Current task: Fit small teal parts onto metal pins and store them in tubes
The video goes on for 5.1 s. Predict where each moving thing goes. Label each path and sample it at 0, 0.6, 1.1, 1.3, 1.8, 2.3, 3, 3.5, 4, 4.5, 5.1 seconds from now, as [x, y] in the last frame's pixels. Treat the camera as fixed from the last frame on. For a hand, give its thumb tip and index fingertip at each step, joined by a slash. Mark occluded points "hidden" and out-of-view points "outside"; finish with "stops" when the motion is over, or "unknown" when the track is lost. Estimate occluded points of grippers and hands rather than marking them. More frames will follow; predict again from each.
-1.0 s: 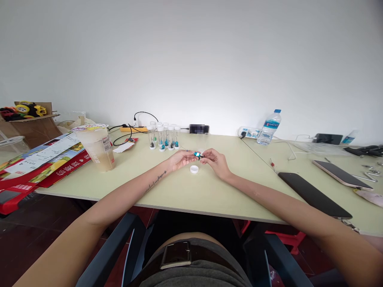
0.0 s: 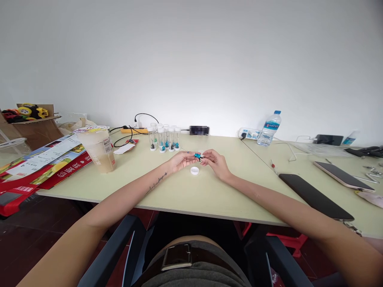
teal part with metal stem: [197, 155] [198, 156] [197, 157] [197, 157] [197, 158] [197, 157] [195, 159] [189, 160] [191, 164] stops
black part with metal stem: [202, 157] hidden hidden hidden hidden hidden hidden hidden hidden [203, 166] [203, 166]
left hand: [195, 155]/[198, 155] [196, 153]/[199, 154] [196, 154]/[199, 156] [197, 155]/[199, 157] [195, 156]/[197, 158] [194, 154]/[196, 156] [197, 154]/[196, 161] [194, 155]/[190, 161] [194, 162]/[194, 165] [175, 158]/[176, 158] [195, 175]/[187, 171]
right hand: [204, 159]/[203, 156] [203, 162]/[203, 156] [203, 160]/[203, 156] [204, 159]/[202, 156] [205, 157]/[202, 157] [202, 161]/[203, 158] [204, 164]/[200, 166] [206, 159]/[206, 158] [204, 163]/[203, 164] [215, 161]/[213, 162] [208, 157]/[207, 159]

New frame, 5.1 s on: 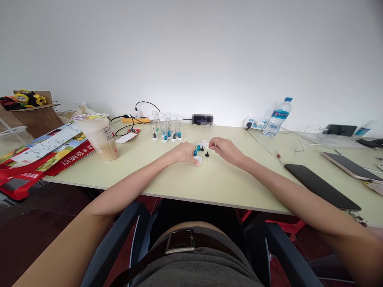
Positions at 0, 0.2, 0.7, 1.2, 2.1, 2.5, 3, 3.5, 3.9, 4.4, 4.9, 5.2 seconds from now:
left hand: [198, 164]/[190, 160] [198, 165]/[196, 161] stops
right hand: [213, 146]/[211, 148] [208, 151]/[207, 154] [203, 158]/[203, 160] [203, 160]/[204, 160] stops

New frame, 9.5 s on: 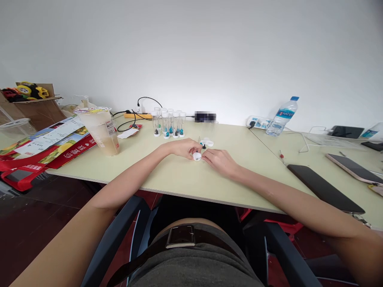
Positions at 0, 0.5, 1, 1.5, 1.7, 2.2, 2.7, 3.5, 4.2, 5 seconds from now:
left hand: [193, 159]/[198, 157] [193, 159]/[198, 157] [194, 160]/[197, 157] [193, 159]/[197, 157] [194, 159]/[197, 157] [193, 159]/[197, 157] [193, 159]/[197, 156] [193, 159]/[196, 156] [191, 157]/[191, 156] [201, 147]/[200, 146]
right hand: [203, 157]/[205, 159] [204, 157]/[206, 158] [203, 158]/[206, 159] [205, 158]/[206, 160] [206, 157]/[207, 160] [206, 157]/[207, 159] [204, 158]/[206, 159] [204, 158]/[205, 160] [205, 155]/[205, 158] [212, 147]/[212, 150]

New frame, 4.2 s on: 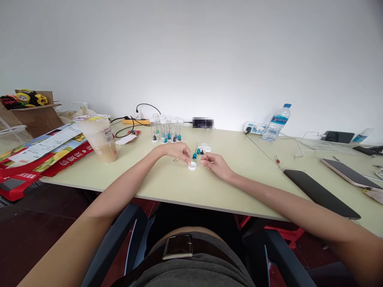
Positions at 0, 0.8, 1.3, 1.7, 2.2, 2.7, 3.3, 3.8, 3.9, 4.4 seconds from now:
teal part with metal stem: [194, 156] [195, 150] [196, 148] [197, 147] [199, 148] [199, 150] [199, 150] [198, 155] stops
thin metal pin: [199, 160] hidden hidden hidden [205, 152] stops
left hand: [189, 164]/[189, 162] [199, 153]/[197, 152] [197, 147]/[202, 144] [199, 151]/[203, 146] [200, 151]/[203, 149] [201, 154]/[203, 151] stops
right hand: [202, 161]/[203, 164] [209, 153]/[209, 157] stops

